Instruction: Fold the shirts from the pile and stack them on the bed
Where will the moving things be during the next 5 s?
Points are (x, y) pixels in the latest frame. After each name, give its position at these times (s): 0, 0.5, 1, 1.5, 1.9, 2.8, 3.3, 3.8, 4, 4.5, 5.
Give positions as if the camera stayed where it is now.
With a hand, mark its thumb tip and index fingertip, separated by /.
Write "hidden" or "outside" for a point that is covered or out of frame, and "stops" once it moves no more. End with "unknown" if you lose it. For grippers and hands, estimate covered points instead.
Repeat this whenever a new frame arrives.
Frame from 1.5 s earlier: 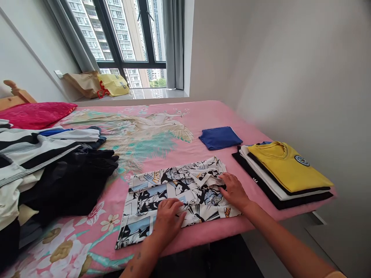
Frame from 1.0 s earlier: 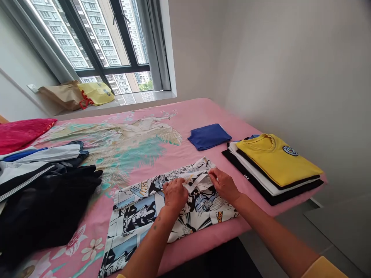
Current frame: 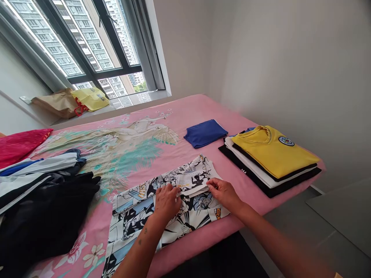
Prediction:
white comic-print T-shirt: (165, 207) (166, 204) (167, 204) (169, 205) (170, 206) (166, 214) (163, 219) (162, 236) (163, 222) (170, 211) (169, 208)
left hand: (180, 197)/(182, 190) (194, 181)/(198, 176) (202, 194)/(206, 186) (187, 186)/(186, 176) (147, 220)/(148, 212) (134, 246)/(134, 244) (124, 263)/(130, 262) outside (99, 272)/(106, 267) (113, 244)/(116, 245) (116, 240)/(114, 238)
right hand: (209, 185)/(206, 185) (209, 186)/(203, 181) (202, 173)/(197, 164) (197, 167)/(193, 163) (214, 184)/(210, 178) (211, 204)/(211, 205) (206, 221)/(208, 224) (227, 241)/(224, 239) (209, 194)/(207, 189) (198, 177)/(198, 174) (209, 180)/(213, 180)

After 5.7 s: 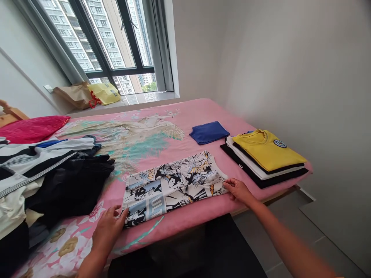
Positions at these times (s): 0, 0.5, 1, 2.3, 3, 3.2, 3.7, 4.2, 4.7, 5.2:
white comic-print T-shirt: (175, 185) (177, 180) (185, 177) (182, 178) (178, 182) (179, 183) (178, 186) (177, 188) (178, 200) (181, 198)
left hand: (128, 207)/(124, 206) (197, 166)/(195, 162) (197, 159)/(193, 161) (194, 159)/(194, 158) (201, 182)/(198, 168) (201, 188)/(196, 172) (127, 235)/(139, 216) (121, 233)/(136, 215) (117, 248)/(117, 227) (117, 237)/(117, 217)
right hand: (223, 183)/(224, 184) (227, 183)/(225, 181) (229, 185)/(226, 178) (229, 183)/(226, 181) (201, 180)/(201, 171) (203, 187)/(202, 176) (218, 194)/(208, 186) (221, 189)/(210, 186) (192, 208)/(185, 198) (154, 190)/(156, 180)

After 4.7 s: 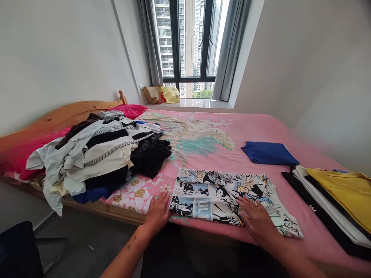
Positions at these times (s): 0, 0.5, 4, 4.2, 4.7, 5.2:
white comic-print T-shirt: (227, 198) (227, 199) (256, 193) (266, 194) (275, 195) (259, 197)
left hand: (170, 208)/(172, 194) (170, 201)/(171, 187) (273, 187)/(266, 173) (275, 186)/(267, 172) (270, 207)/(269, 196) (256, 220)/(252, 202)
right hand: (242, 214)/(234, 201) (202, 181)/(204, 173) unknown

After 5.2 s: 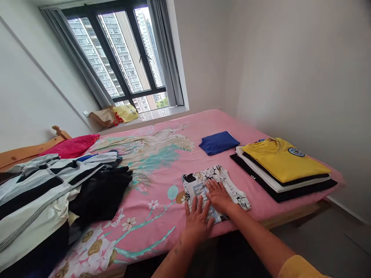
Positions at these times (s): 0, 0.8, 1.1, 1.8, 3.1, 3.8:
white comic-print T-shirt: (213, 193) (211, 194) (208, 196) (179, 157) (187, 206) (186, 208)
left hand: (215, 217)/(210, 200) (206, 220)/(196, 199) (195, 221)/(186, 207) (162, 161)/(164, 160) outside/(180, 277) (161, 224)/(164, 221)
right hand: (207, 192)/(206, 183) (180, 185)/(178, 178) (191, 182)/(183, 179) (192, 138)/(191, 136) (234, 263)/(230, 262) (216, 227)/(214, 217)

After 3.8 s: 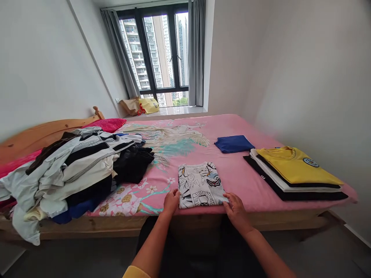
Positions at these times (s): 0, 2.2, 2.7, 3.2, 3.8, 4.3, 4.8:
left hand: (179, 192)/(180, 191) (192, 202)/(208, 198) (178, 201)/(187, 196) (186, 202)/(203, 200) (199, 189)/(193, 178) (185, 171)/(182, 167) (184, 164)/(181, 165)
right hand: (225, 201)/(223, 195) (221, 205)/(226, 228) (212, 200)/(216, 220) (195, 209)/(203, 229) (205, 183)/(202, 176) (208, 170)/(212, 164) (215, 168)/(215, 165)

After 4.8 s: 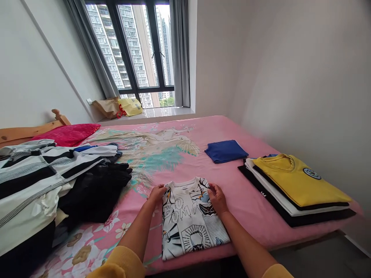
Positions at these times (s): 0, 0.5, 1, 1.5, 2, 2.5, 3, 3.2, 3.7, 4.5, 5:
white comic-print T-shirt: (191, 216) (191, 215) (192, 216) (191, 215) (192, 215) (192, 215) (193, 215) (192, 216) (213, 221) (296, 170) (293, 170)
left hand: (170, 186)/(167, 187) (169, 188)/(166, 188) (165, 188)/(164, 188) (166, 199)/(164, 202) (171, 222)/(167, 229) (168, 221)/(168, 226) (168, 216)/(170, 219) (171, 213)/(172, 213) (194, 210)/(190, 198) (288, 168)/(271, 162) (290, 170)/(269, 163)
right hand: (209, 189)/(209, 185) (210, 190)/(209, 185) (210, 190)/(210, 185) (211, 190)/(210, 185) (231, 212)/(230, 207) (218, 213)/(218, 214) (215, 205)/(213, 207) (211, 205)/(210, 204) (241, 205)/(230, 195) (327, 164)/(320, 165) (319, 160)/(318, 162)

